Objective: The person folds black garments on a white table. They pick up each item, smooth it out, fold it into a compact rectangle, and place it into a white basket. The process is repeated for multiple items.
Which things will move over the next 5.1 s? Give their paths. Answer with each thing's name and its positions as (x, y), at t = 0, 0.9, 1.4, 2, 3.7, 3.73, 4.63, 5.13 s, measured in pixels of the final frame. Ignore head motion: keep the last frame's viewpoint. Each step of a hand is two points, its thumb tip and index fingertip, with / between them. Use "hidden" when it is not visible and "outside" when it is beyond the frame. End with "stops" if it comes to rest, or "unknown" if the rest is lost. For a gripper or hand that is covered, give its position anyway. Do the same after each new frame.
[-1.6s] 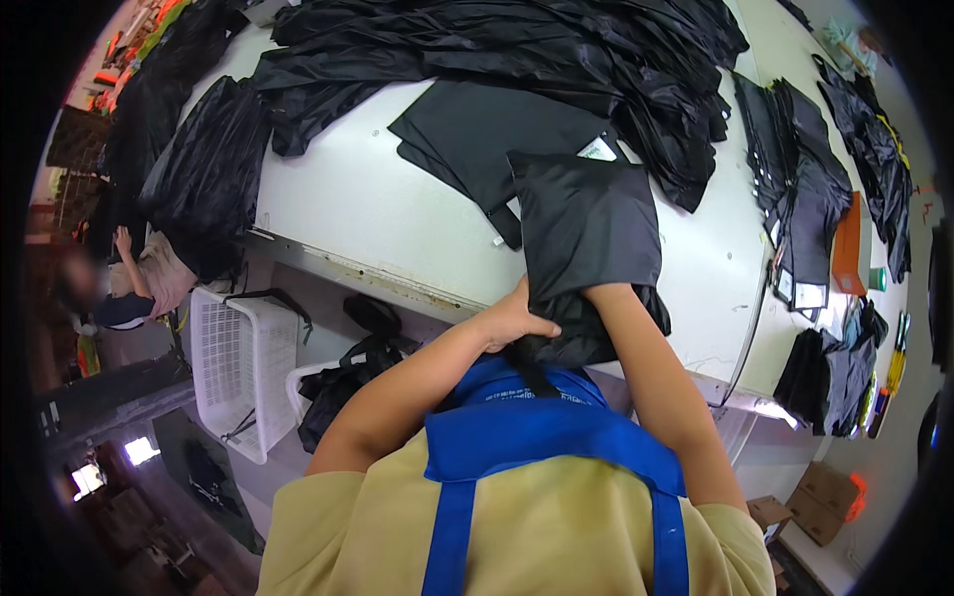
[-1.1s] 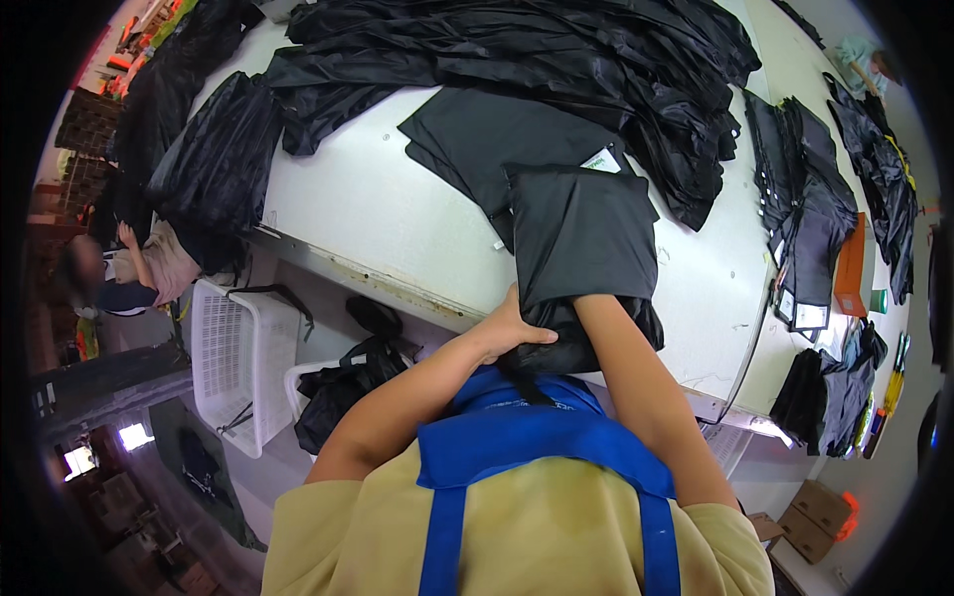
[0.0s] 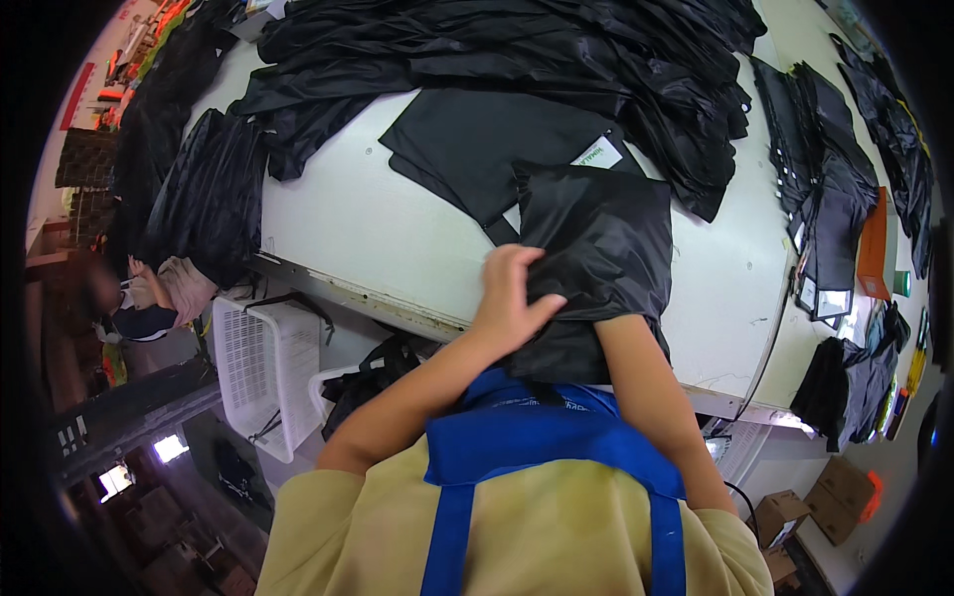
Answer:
black Himalaya packaging pouch: (596, 243) (594, 241) (675, 239) (641, 325) (658, 349) (657, 348) (673, 333) (666, 315)
folded black garment: (574, 343) (590, 349) (602, 284) (596, 280) (619, 320) (618, 319) (605, 323) (596, 309)
left hand: (556, 299)/(548, 251) (550, 335)/(543, 268) (533, 189)/(570, 187) (609, 265)/(588, 249) (608, 303)/(609, 293) (607, 303)/(607, 291) (605, 235)/(604, 235) (597, 224)/(598, 216)
right hand: (552, 234)/(573, 197) (658, 280)/(682, 263) (684, 320)/(687, 300) (641, 222)/(651, 204) (656, 273)/(665, 267) (654, 273)/(664, 266) (627, 274)/(640, 247) (634, 249)/(652, 236)

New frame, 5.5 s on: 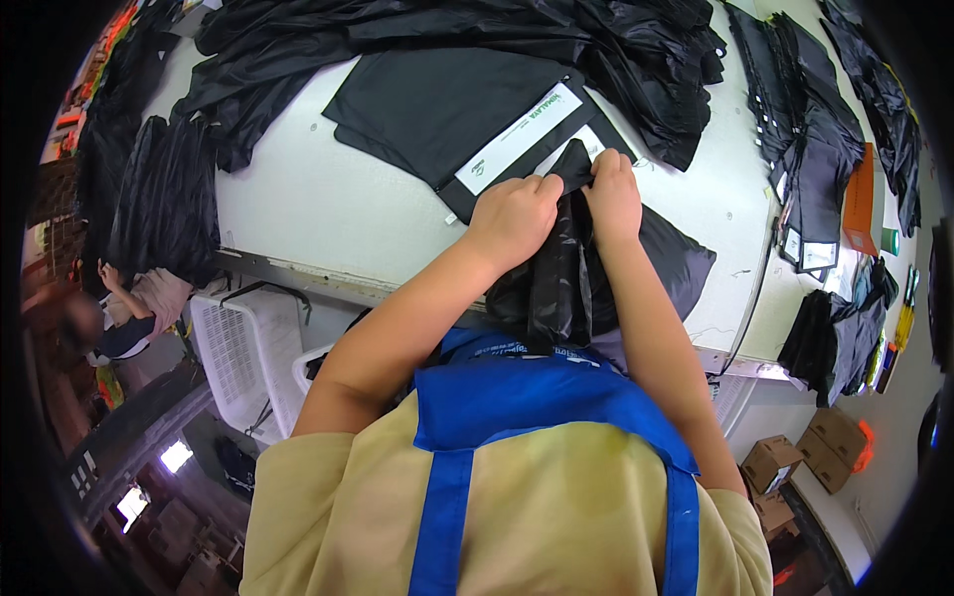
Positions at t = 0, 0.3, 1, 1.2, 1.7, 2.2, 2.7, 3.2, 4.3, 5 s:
black Himalaya packaging pouch: (638, 268) (631, 262) (626, 264) (625, 264) (623, 256) (618, 246) (622, 237) (621, 240) (610, 241) (603, 245)
folded black garment: (560, 271) (536, 271) (550, 257) (541, 253) (547, 243) (539, 230) (531, 215) (538, 211) hidden hidden
left hand: (549, 203)/(547, 197) (507, 224)/(505, 208) (515, 254)/(516, 256) (517, 253)/(520, 256) (525, 275)/(518, 273) (516, 281)/(511, 280) (523, 274)/(513, 268) (524, 263)/(511, 239) (537, 242)/(531, 235) (531, 224)/(520, 218)
right hand: (590, 187)/(598, 174) (573, 282)/(588, 239) (547, 307)/(574, 261) (532, 316)/(548, 271) (557, 285)/(549, 255) (532, 310)/(524, 274) (533, 282)/(533, 257) (528, 269)/(529, 243) (519, 277)/(513, 244) (537, 273)/(532, 223)

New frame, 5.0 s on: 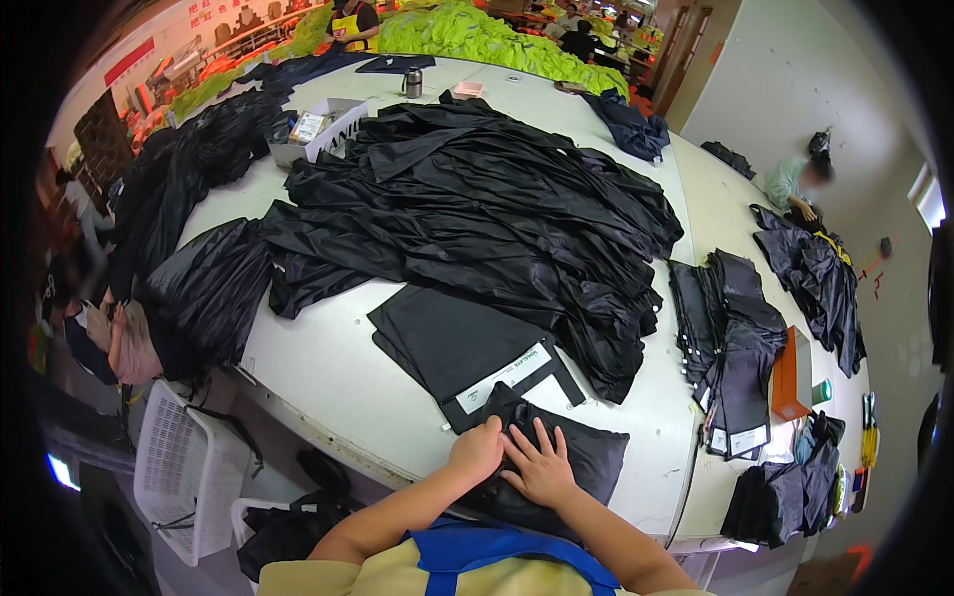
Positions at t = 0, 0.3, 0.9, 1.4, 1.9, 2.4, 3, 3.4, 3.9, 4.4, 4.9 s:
black Himalaya packaging pouch: (555, 459) (552, 464) (557, 466) (550, 455) (537, 458) (542, 462) outside outside outside hidden hidden
left hand: (504, 438)/(497, 433) (518, 440)/(512, 437) (508, 439)/(508, 433) (494, 462)/(491, 457) (482, 497)/(473, 494) (488, 447)/(477, 431) outside/(630, 578) (595, 583)/(608, 566) (547, 570)/(552, 552) (422, 561)/(415, 548) (335, 555)/(306, 556)
right hand: (504, 472)/(506, 436) (517, 460)/(518, 436) (484, 515)/(486, 511) (493, 488)/(501, 482) (517, 425)/(525, 422) (514, 462)/(533, 445) outside outside outside (489, 574)/(484, 561) (395, 540)/(387, 529)

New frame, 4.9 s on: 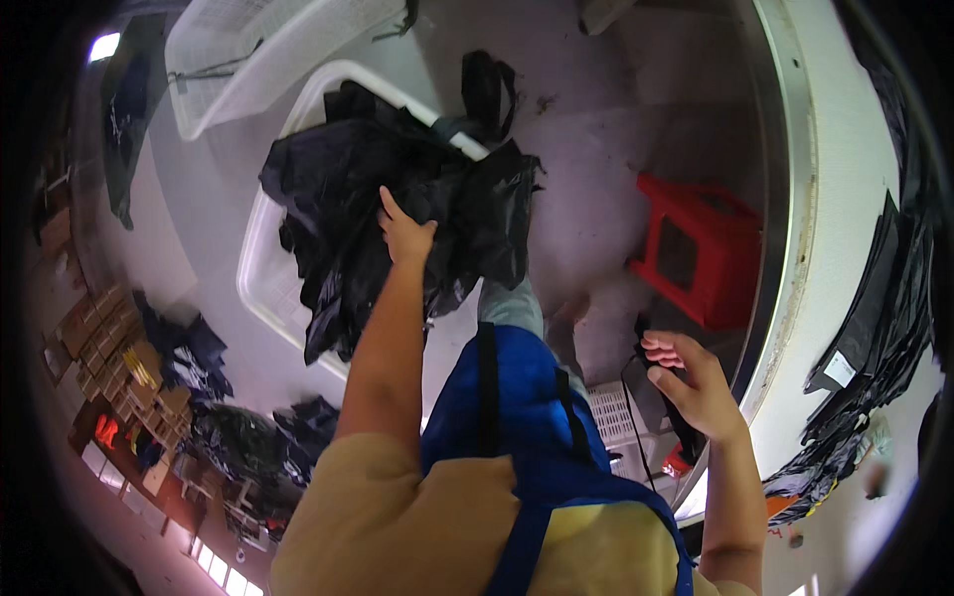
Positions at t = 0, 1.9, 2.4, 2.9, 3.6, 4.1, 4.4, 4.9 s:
white plastic basket with black garments: (358, 223) (350, 236) (432, 226) (465, 179) stops
black hooded jacket with mesh lining: (395, 216) (364, 229) (421, 199) (438, 178) (413, 197) (410, 213) (346, 412) hidden
left hand: (437, 219)/(392, 193) (413, 342)/(399, 319) (567, 199)/(544, 198) (429, 249)/(427, 219) (476, 250)/(465, 209) (434, 268)/(448, 255) (289, 487)/(298, 449) outside/(265, 571)

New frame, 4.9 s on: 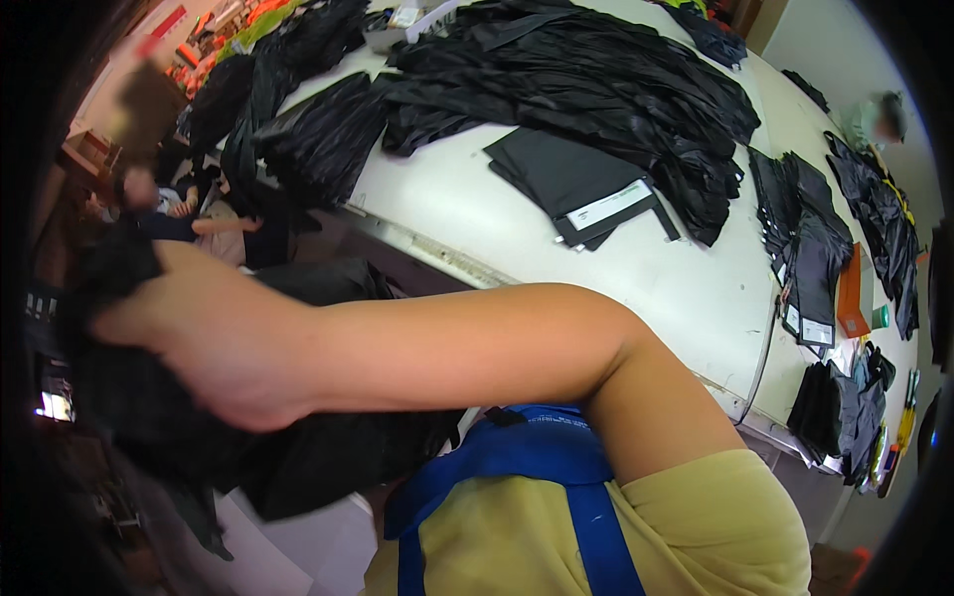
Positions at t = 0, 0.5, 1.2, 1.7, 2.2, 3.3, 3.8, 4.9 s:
black hooded jacket with mesh lining: (246, 410) (699, 76) (701, 175) (702, 175) (681, 231) (683, 246) (680, 233) (672, 262)
left hand: (297, 441)/(291, 417) outside (605, 202)/(599, 167) (636, 144)/(641, 150) (637, 325)/(641, 310) (640, 337)/(658, 308) (666, 309)/(680, 282) (564, 344)/(563, 320)

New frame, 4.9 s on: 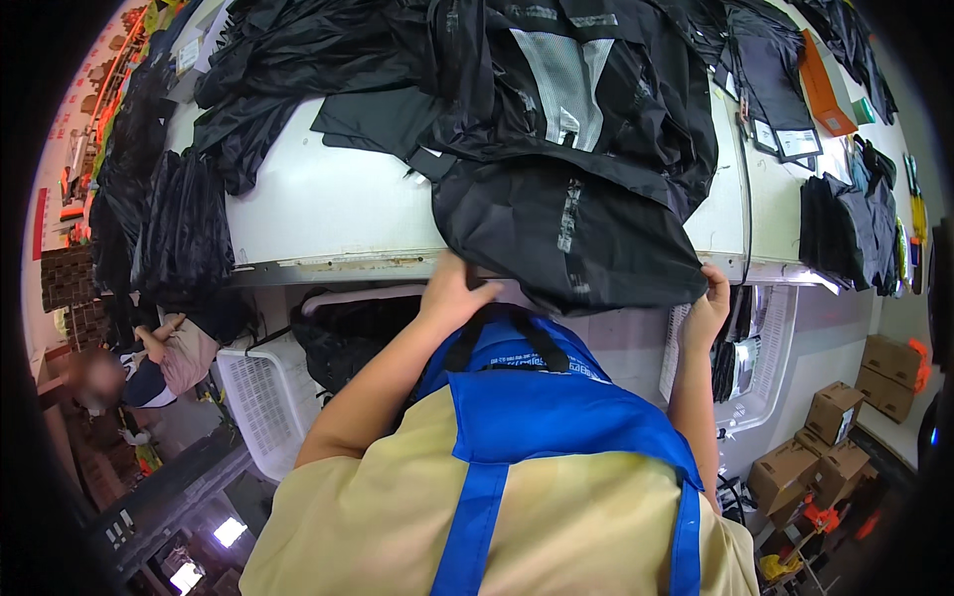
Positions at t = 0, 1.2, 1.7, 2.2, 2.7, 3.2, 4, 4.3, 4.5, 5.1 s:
black hooded jacket with mesh lining: (574, 134) (579, 155) (577, 146) (584, 146) (584, 148) (579, 142) (577, 144) (575, 134) stops
left hand: (492, 294)/(480, 265) (475, 235)/(469, 219) (504, 251)/(506, 216) (569, 261)/(588, 234) (573, 276)/(602, 238) (555, 231)/(580, 216) (568, 249)/(570, 235) (555, 278)/(556, 269) (561, 256)/(557, 248) (566, 243)/(566, 228)
right hand: (694, 279)/(705, 266) (564, 303)/(557, 281) (580, 213)/(581, 186) (662, 289)/(694, 289) (660, 296)/(675, 278) (570, 280)/(565, 248) (591, 256)/(607, 245) (589, 250)/(605, 230) (578, 272)/(580, 251) (594, 224)/(598, 216)

